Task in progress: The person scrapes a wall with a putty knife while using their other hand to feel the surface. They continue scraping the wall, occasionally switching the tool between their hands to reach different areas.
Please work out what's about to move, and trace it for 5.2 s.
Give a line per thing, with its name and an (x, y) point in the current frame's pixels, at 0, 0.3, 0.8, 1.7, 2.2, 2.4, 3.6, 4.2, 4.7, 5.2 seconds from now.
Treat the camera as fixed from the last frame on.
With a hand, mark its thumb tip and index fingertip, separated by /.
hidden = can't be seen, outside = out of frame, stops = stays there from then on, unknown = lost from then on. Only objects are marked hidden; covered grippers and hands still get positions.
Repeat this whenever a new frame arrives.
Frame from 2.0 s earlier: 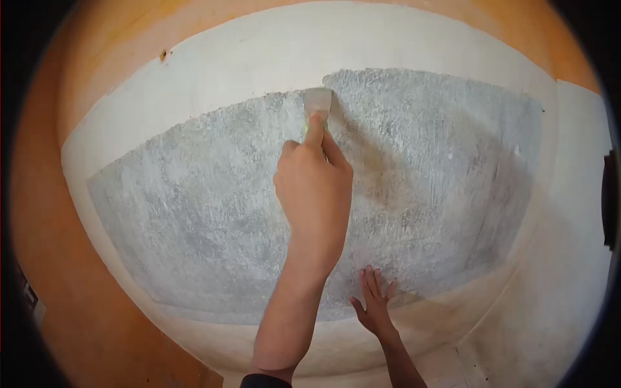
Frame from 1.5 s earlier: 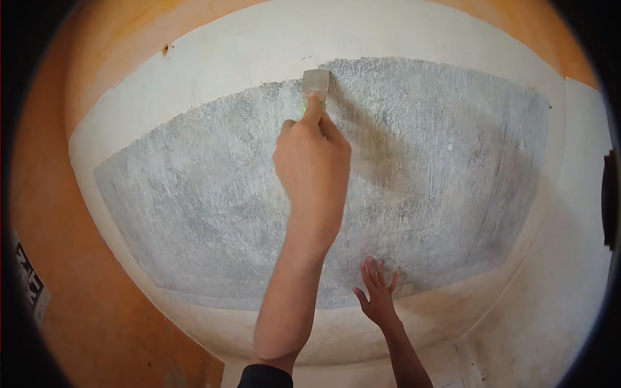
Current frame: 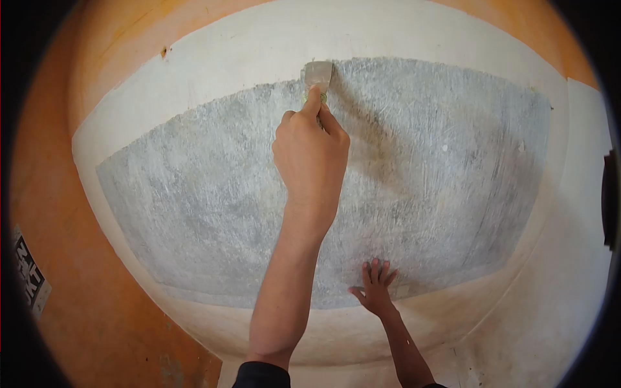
putty knife with green handle: (316, 84) (315, 90) (296, 102) (294, 90) (298, 94) (299, 97) (278, 92) (281, 96) (274, 97) (266, 95)
left hand: (320, 108)/(312, 94) (318, 118)/(310, 102) (302, 131)/(295, 112) (298, 116)/(293, 102) (305, 123)/(298, 108) (303, 118)/(296, 103) (282, 118)/(278, 102) (285, 119)/(281, 103) (279, 121)/(273, 104) (271, 121)/(267, 107)

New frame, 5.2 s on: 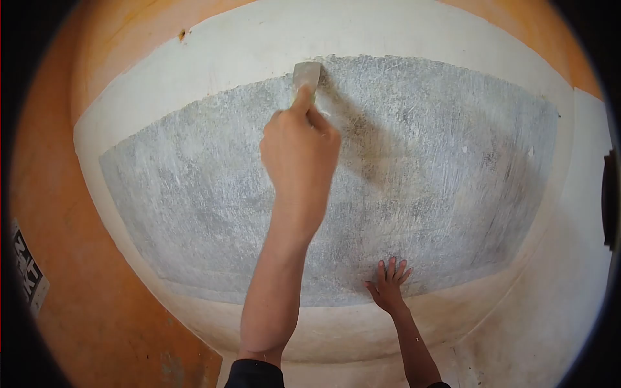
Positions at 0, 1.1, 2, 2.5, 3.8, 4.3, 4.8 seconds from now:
putty knife with green handle: (305, 83) (309, 83) (308, 84) (290, 101) (283, 83) (288, 81) (266, 89)
left hand: (309, 111)/(304, 96) (313, 110)/(305, 94) (315, 108)/(306, 93) (292, 125)/(286, 109) (289, 110)/(288, 96) (296, 108)/(293, 93) (257, 113)/(258, 98)
right hand: (365, 283)/(379, 262) (389, 260)/(408, 239) (388, 265)/(403, 242) (384, 266)/(402, 241) unknown

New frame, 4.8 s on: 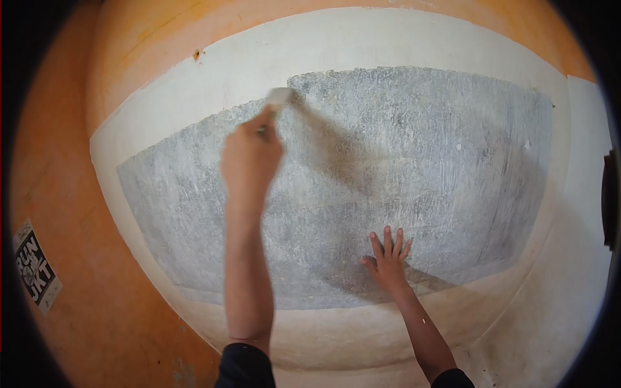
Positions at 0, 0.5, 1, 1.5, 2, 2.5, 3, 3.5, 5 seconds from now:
putty knife with green handle: (276, 103) (319, 89) (274, 113) (273, 98) (275, 101) (279, 111) (280, 103) (281, 105) (262, 122)
left hand: (269, 123)/(268, 110) (295, 99)/(309, 87) (275, 132)/(274, 120) (276, 123)/(274, 112) (276, 123)/(275, 113) (280, 136)/(280, 123) (282, 125)/(280, 113) (280, 124)/(283, 112) (259, 141)/(260, 130)

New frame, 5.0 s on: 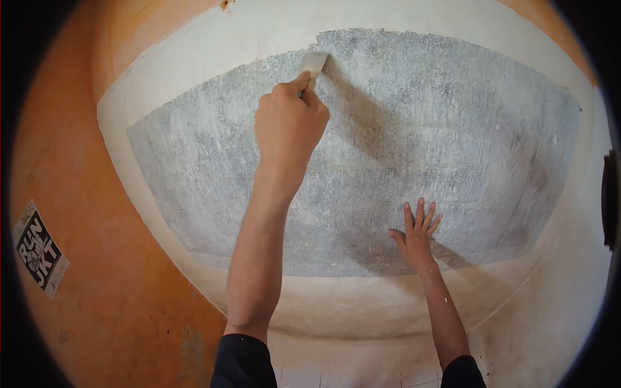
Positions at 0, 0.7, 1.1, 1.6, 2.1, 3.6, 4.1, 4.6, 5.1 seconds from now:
putty knife with green handle: (310, 71) (309, 67) (309, 63) (310, 68) (310, 62) (311, 55) (322, 52) (309, 65) (300, 67)
left hand: (306, 91)/(305, 81) (306, 84)/(306, 74) (306, 86)/(306, 74) (306, 79)/(305, 70) (309, 79)/(308, 70) (314, 73)/(311, 64) (329, 75)/(326, 65) (311, 80)/(304, 72) (303, 79)/(297, 74)

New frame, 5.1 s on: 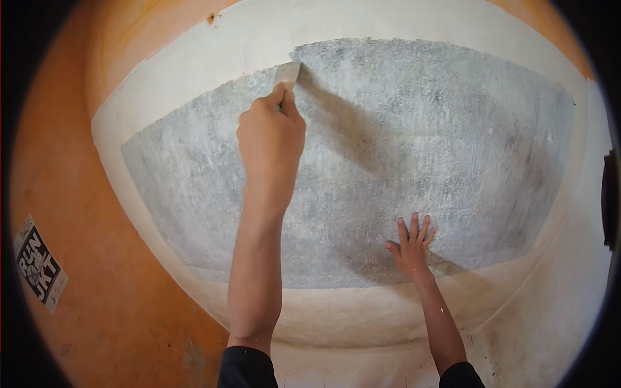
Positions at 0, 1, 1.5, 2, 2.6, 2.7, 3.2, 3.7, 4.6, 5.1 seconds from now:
putty knife with green handle: (285, 82) (350, 60) (386, 58) (408, 60) (435, 61) (435, 61) (425, 64) (320, 103) (277, 93) (278, 86)
left hand: (288, 95)/(283, 89) (353, 81)/(350, 70) (396, 82)/(387, 74) (419, 81)/(407, 70) (446, 83)/(431, 73) (447, 85)/(434, 74) (432, 82)/(420, 72) (327, 128)/(317, 117) (276, 106)/(275, 99) (280, 97)/(280, 93)
right hand: (386, 245)/(397, 220) (383, 248)/(397, 220) (383, 247)/(395, 221) (385, 250)/(396, 224) (394, 263)/(399, 234) (393, 265)/(398, 236) (394, 263)/(399, 235) (394, 262)/(401, 234) (397, 258)/(408, 233) (397, 258)/(406, 232)

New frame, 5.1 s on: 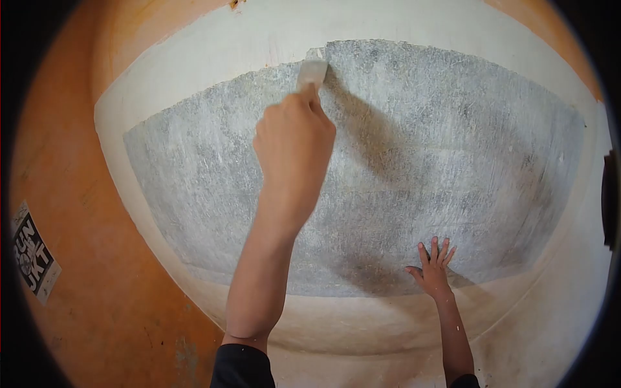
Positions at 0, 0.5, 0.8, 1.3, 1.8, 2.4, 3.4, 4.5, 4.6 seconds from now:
putty knife with green handle: (310, 81) (316, 76) (316, 73) (327, 71) (336, 73) (310, 156) (289, 93) (277, 101) (284, 90)
left hand: (313, 94)/(310, 90) (315, 96)/(312, 89) (318, 89)/(316, 82) (337, 91)/(329, 83) (346, 89)/(335, 80) (310, 190)/(298, 165) (250, 274)/(232, 264) unknown
right hand: (407, 270)/(418, 245) (407, 270)/(418, 245) (406, 269)/(417, 245) (407, 269)/(417, 245) (406, 269)/(416, 245) (320, 187)/(313, 181) (289, 110)/(308, 94) (278, 116)/(295, 108) (283, 119)/(298, 114)

